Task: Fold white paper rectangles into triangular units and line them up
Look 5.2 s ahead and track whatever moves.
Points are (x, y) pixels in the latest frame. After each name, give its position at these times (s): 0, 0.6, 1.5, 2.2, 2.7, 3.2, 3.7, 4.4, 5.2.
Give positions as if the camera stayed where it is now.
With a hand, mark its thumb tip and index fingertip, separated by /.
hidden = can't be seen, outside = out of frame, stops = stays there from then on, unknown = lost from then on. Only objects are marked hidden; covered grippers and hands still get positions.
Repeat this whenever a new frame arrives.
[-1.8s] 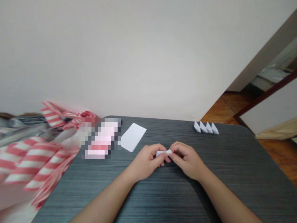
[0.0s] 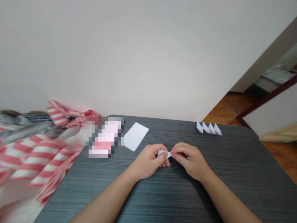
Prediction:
small folded white paper: (165, 154) (165, 154) (165, 155) (165, 155) (166, 154) (169, 149) (170, 149) (171, 146) (171, 146)
left hand: (170, 153)/(169, 160) (169, 154)/(169, 161) (170, 155)/(170, 161) (170, 156)/(169, 162) (170, 152)/(170, 156) (169, 149)/(169, 158) (170, 149)/(170, 159) (168, 147)/(168, 154) (167, 147)/(168, 156)
right hand: (173, 155)/(170, 157) (174, 155)/(170, 159) (173, 154)/(173, 163) (172, 155)/(174, 163) (173, 154)/(174, 161) (177, 150)/(179, 157) (176, 151)/(178, 159) (179, 147)/(180, 155) (179, 147)/(180, 156)

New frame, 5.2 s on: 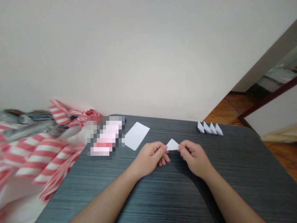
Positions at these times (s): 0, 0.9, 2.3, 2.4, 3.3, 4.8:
small folded white paper: (172, 146) (173, 145) (172, 147) (172, 147) (172, 148) (172, 154)
left hand: (168, 147)/(169, 155) (168, 148)/(167, 158) (169, 147)/(168, 157) (169, 147)/(167, 157) (168, 148)/(166, 159) (174, 160)/(172, 154)
right hand: (180, 147)/(181, 155) (181, 146)/(183, 155) (179, 148)/(181, 157) (179, 148)/(181, 157) (179, 149)/(181, 157) (173, 155)/(173, 158)

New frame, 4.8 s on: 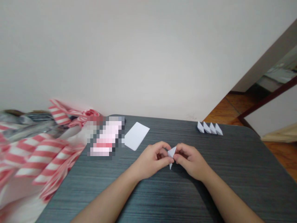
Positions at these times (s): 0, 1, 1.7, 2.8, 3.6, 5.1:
small folded white paper: (172, 155) (172, 153) (171, 151) (170, 160) (169, 161) (170, 153)
left hand: (174, 160)/(171, 154) (171, 154)/(171, 149) (169, 151)/(169, 143) (170, 153)/(170, 158) (170, 154)/(169, 160) (171, 157)/(169, 166)
right hand: (173, 156)/(173, 158) (176, 153)/(170, 147) (178, 152)/(171, 152) (172, 157)/(176, 165) (173, 157)/(176, 167) (174, 154)/(178, 163)

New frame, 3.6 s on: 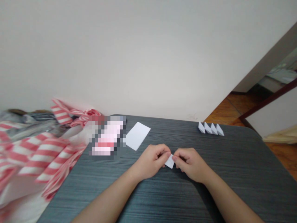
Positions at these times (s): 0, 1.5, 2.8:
small folded white paper: (170, 161) (170, 153) (170, 153)

